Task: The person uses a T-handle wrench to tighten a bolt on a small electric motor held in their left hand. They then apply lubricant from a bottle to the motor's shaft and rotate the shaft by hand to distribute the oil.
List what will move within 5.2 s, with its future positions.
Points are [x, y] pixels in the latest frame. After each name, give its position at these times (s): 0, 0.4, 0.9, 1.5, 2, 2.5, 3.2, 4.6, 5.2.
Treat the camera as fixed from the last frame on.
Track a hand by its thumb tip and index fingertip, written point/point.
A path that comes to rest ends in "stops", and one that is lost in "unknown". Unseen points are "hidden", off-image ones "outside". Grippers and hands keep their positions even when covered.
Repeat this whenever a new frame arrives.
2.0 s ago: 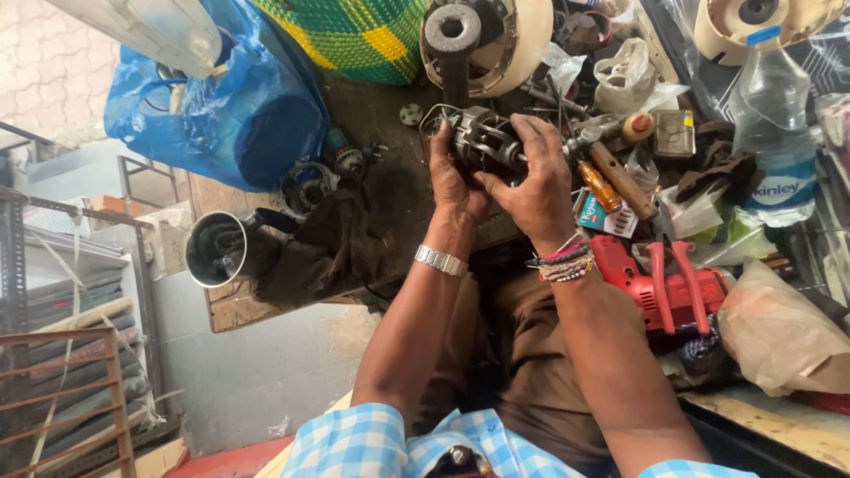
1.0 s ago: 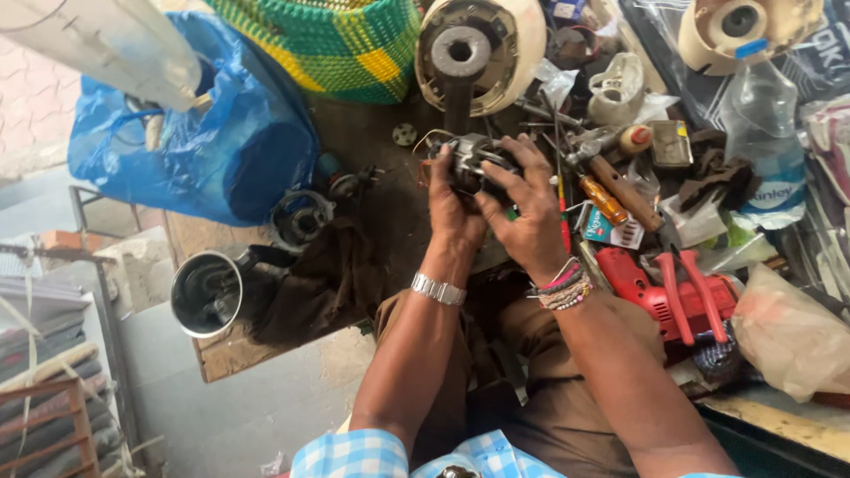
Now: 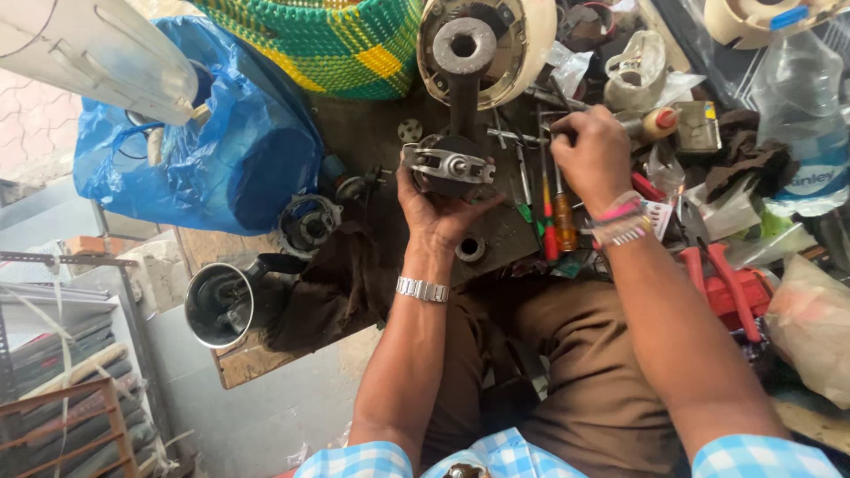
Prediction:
steel T-handle wrench: [515, 137] [515, 137] [515, 137] [515, 137] [515, 137] [513, 132] [560, 156] [536, 189] [539, 203]
long thin bolt: [550, 129] [511, 175] [506, 184] hidden hidden hidden hidden hidden hidden
left hand: [401, 159]/[448, 144] [407, 156]/[463, 138] [411, 153]/[473, 139] [407, 155]/[457, 136] [400, 156]/[445, 137] [398, 159]/[438, 145] [403, 160]/[439, 143] [407, 158]/[445, 141] [410, 160]/[452, 144]
right hand: [557, 140]/[560, 133] [521, 175]/[539, 166] [503, 186]/[520, 177] [566, 155]/[579, 153] [535, 219]/[552, 187] [500, 160]/[502, 129] [570, 150]/[579, 143] [523, 196]/[531, 151] [547, 193]/[577, 166]

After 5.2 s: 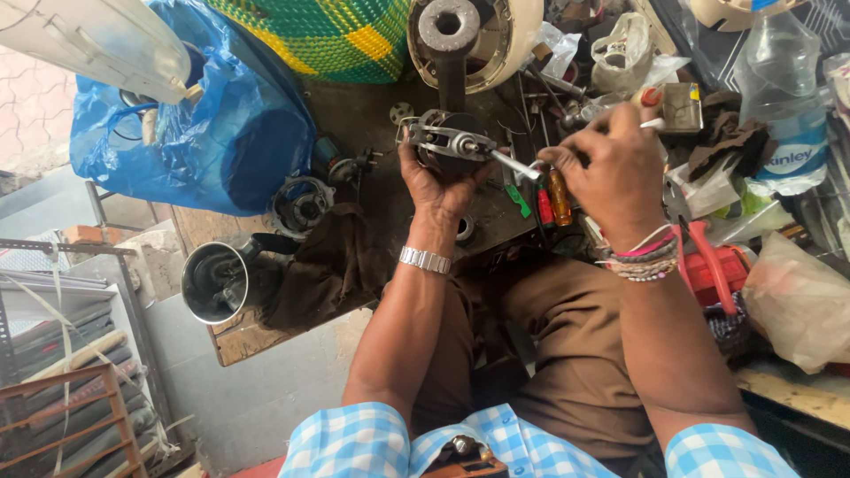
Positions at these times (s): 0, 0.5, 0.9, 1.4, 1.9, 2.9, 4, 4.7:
steel T-handle wrench: [529, 170] [529, 157] [517, 156] [521, 161] [526, 160] [521, 159] stops
right hand: [537, 162]/[567, 134] [516, 164]/[522, 137] [508, 169]/[518, 146] [519, 179]/[510, 127] [506, 160]/[529, 124] [511, 193]/[548, 109] [514, 165]/[531, 138] [534, 178]/[515, 137]

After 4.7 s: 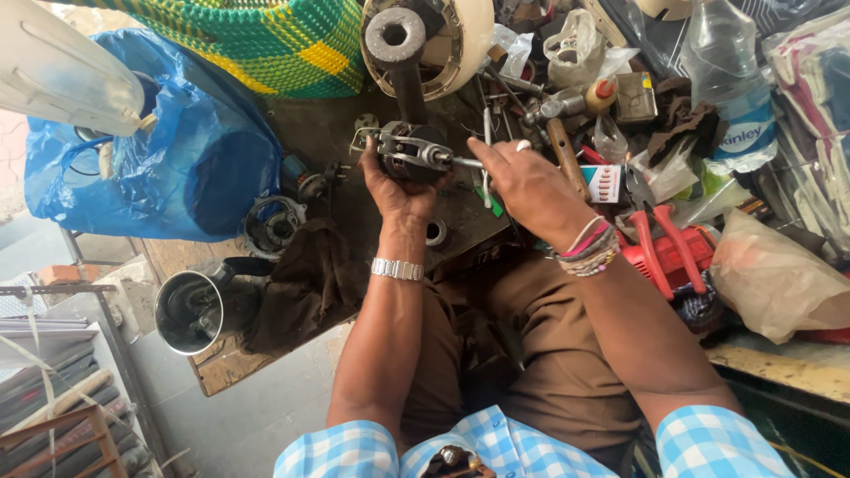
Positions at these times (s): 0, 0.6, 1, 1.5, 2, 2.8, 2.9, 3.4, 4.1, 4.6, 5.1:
right hand: [497, 179]/[475, 141] [476, 151]/[495, 140] [492, 168]/[476, 118] [486, 166]/[484, 148] [490, 182]/[464, 140] [476, 166]/[490, 108] [479, 174]/[473, 119] [487, 173]/[485, 140] [484, 195]/[467, 137] [486, 171]/[492, 147] [484, 173]/[459, 144]

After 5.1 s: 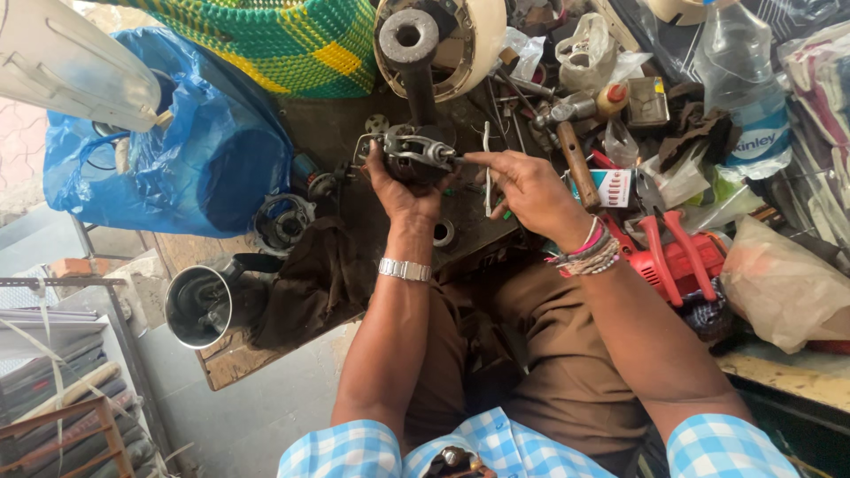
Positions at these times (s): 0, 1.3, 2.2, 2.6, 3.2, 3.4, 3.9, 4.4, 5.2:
right hand: [492, 177]/[468, 147] [485, 184]/[492, 140] [498, 172]/[494, 138] [480, 183]/[486, 128] [488, 172]/[490, 121] [487, 194]/[480, 146] [489, 179]/[502, 175] [499, 194]/[478, 144] [482, 175]/[492, 141]

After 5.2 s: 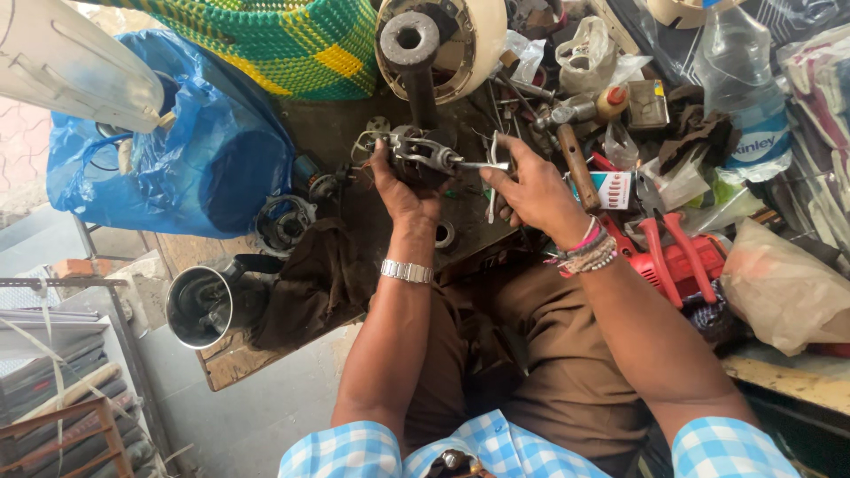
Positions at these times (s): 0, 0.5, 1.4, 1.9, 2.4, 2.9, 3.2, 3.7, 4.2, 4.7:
steel T-handle wrench: [487, 165] [486, 171] [490, 176] [487, 177] [486, 172] [486, 169] [487, 169] [472, 156] [477, 156] [483, 153]
left hand: [375, 144]/[408, 136] [375, 145]/[407, 137] [379, 144]/[411, 137] [376, 145]/[408, 137] [375, 145]/[407, 137] [374, 146]/[404, 137] [375, 143]/[408, 134] [384, 142]/[410, 135] [391, 141]/[410, 135] [393, 141]/[414, 135]
right hand: [485, 174]/[496, 140] [492, 195]/[486, 151] [488, 168]/[491, 180] [508, 207]/[480, 145] [508, 185]/[488, 145] [487, 177]/[501, 166] [487, 161]/[494, 185] [487, 165]/[488, 150] [489, 161]/[488, 148] [494, 156]/[501, 125]

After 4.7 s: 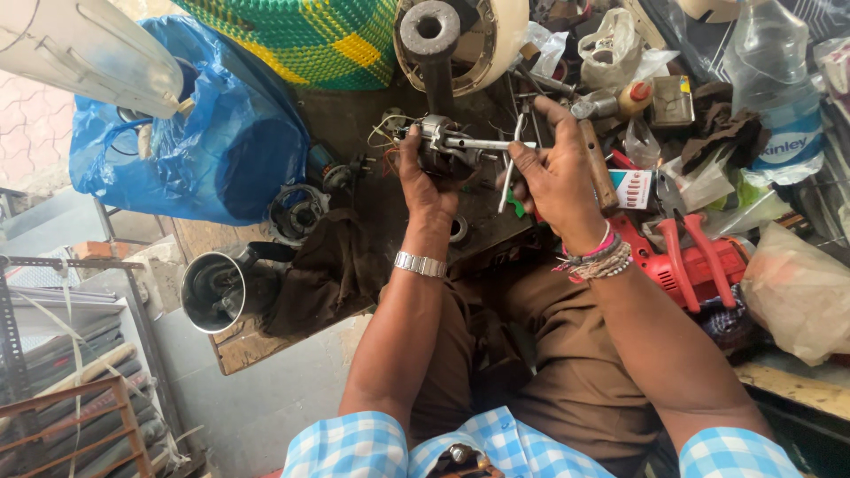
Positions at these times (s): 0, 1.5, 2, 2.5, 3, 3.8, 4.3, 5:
right hand: [514, 148]/[522, 117] [514, 150]/[521, 137] [515, 149]/[520, 136] [509, 156]/[513, 141] [505, 151]/[515, 137] [508, 152]/[520, 127] [508, 160]/[508, 130] [505, 159]/[545, 94]

